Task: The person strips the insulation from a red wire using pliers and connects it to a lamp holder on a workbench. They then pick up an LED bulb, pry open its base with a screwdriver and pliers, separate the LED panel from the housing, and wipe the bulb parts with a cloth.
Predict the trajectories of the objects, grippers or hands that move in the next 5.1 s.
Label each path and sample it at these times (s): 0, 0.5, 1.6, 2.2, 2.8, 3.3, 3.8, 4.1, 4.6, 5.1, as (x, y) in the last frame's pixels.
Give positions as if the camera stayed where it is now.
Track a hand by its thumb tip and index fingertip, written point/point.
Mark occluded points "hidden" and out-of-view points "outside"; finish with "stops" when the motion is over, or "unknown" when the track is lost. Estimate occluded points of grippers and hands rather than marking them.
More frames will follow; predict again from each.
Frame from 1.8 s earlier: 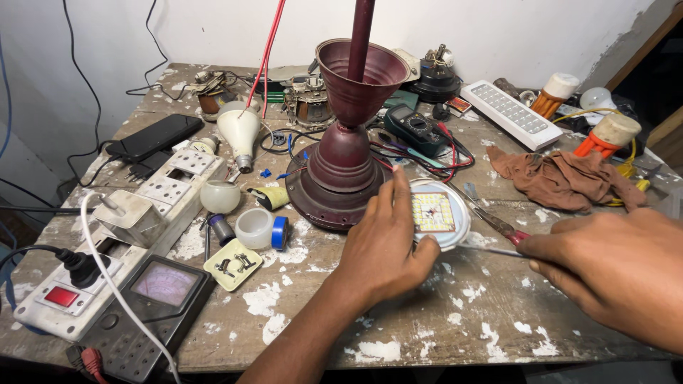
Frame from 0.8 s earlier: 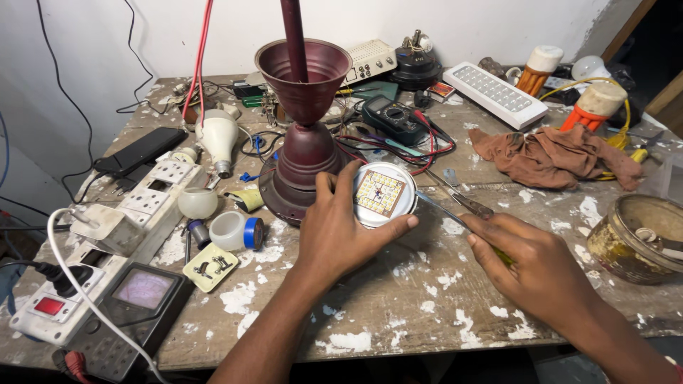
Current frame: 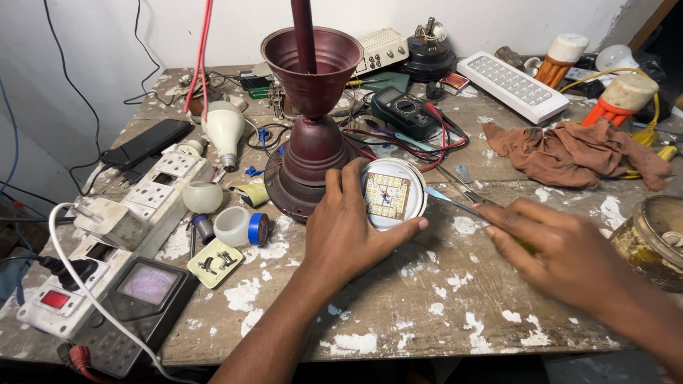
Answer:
yellow-handled screwdriver: (504, 227) (486, 209) (488, 200) hidden hidden hidden hidden hidden (489, 225) (489, 225)
round LED panel with wires: (388, 195) (393, 197) (393, 198) (395, 198) (407, 192) (405, 193) (419, 197) (419, 196) (438, 141) (429, 140)
white bulb housing cup: (399, 196) (401, 201) (416, 193) (419, 190) (428, 190) (427, 203) (432, 168) (434, 171) (465, 164) (498, 139)
left hand: (423, 226)/(357, 161) (425, 228)/(363, 160) (426, 226)/(365, 162) (427, 229)/(366, 162) (415, 227)/(379, 163) (405, 214)/(394, 179) (390, 215)/(395, 211) (396, 221)/(396, 215) (407, 159)/(409, 151) (417, 145)/(405, 139)
right hand: (490, 236)/(474, 208) (514, 229)/(512, 213) (474, 204)/(479, 187) (441, 184)/(438, 166) (435, 162)/(423, 153) (433, 171)/(424, 161) (451, 158)/(446, 159) (453, 161)/(451, 161) (494, 138)/(491, 136) (520, 131)/(521, 123)

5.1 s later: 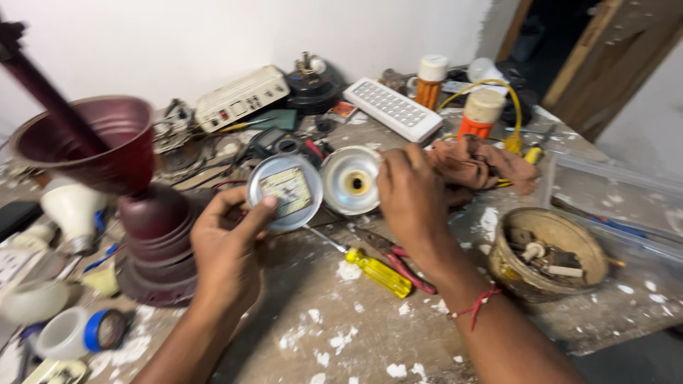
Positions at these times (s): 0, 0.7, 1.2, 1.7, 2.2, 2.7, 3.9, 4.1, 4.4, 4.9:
round LED panel with wires: (285, 192) (293, 216) (285, 210) (292, 215) (303, 223) (298, 220) (253, 204) (256, 207) (279, 216) (299, 238)
white bulb housing cup: (353, 180) (345, 190) (349, 194) (346, 196) (311, 204) stops
orange-brown cloth: (478, 164) (478, 164) (478, 164) (478, 164) (478, 164) (478, 164) (478, 164) (471, 163) (443, 158) (403, 192)
left hand: (270, 201)/(261, 194) (270, 217)/(273, 207) (262, 212)/(261, 203) (270, 215)/(270, 205) (291, 230)/(288, 220) (262, 226)/(289, 189) (288, 235)/(231, 174) (303, 245)/(228, 174) (314, 264)/(260, 181) (325, 295)/(300, 198)
right hand: (381, 165)/(381, 156) (360, 186)/(370, 157) (355, 189)/(368, 157) (351, 188)/(372, 153) (305, 226)/(302, 194) (309, 233)/(306, 217) (401, 168)/(392, 149) (416, 192)/(431, 163) (441, 148)/(446, 146) (330, 225)/(311, 220)

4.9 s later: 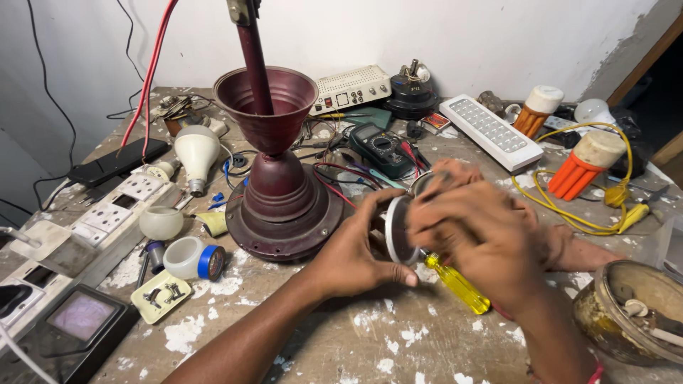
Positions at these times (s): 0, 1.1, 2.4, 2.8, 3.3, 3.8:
round LED panel with wires: (399, 229) (384, 208) (394, 204) (393, 204) (393, 203) (388, 237)
orange-brown cloth: (502, 213) (477, 218) (486, 235) (473, 248) (465, 248) (478, 261)
left hand: (417, 287)/(404, 194) (413, 260)/(378, 172) (414, 281)/(376, 172) (413, 283)/(374, 185) (413, 266)/(374, 176) (390, 211)/(368, 234)
right hand: (439, 225)/(427, 215) (409, 244)/(412, 239) (501, 197)/(517, 194) (443, 235)/(468, 203) (442, 234)/(462, 201) (473, 208)/(491, 196)

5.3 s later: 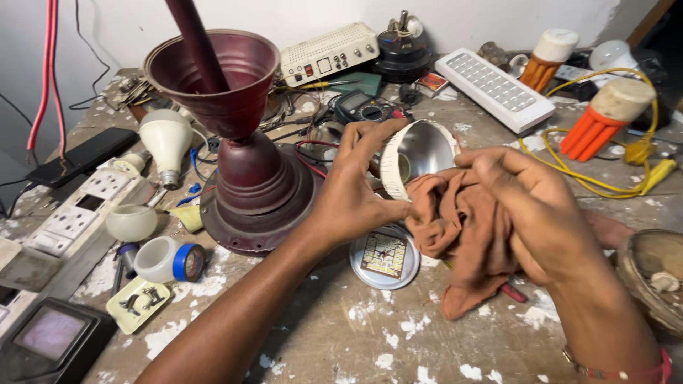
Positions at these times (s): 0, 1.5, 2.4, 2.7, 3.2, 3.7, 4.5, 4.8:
white bulb housing cup: (418, 158) (436, 185) (448, 206) (457, 208) (452, 183) (458, 205) (456, 206) (456, 186)
orange-brown cloth: (470, 229) (460, 219) (540, 237) (532, 233) (472, 256) (533, 243) (553, 245) (543, 242)
left hand: (418, 217)/(404, 120) (433, 256)/(417, 150) (431, 280)/(413, 157) (427, 272)/(423, 170) (418, 253)/(394, 138) (435, 274)/(414, 153) (424, 265)/(408, 155) (420, 241)/(382, 128)
right hand: (481, 170)/(463, 166) (471, 186)/(462, 171) (426, 221)/(426, 208) (421, 236)/(421, 226) (447, 227)/(431, 223) (416, 225)/(406, 212) (433, 192)/(430, 176) (441, 200)/(434, 189)

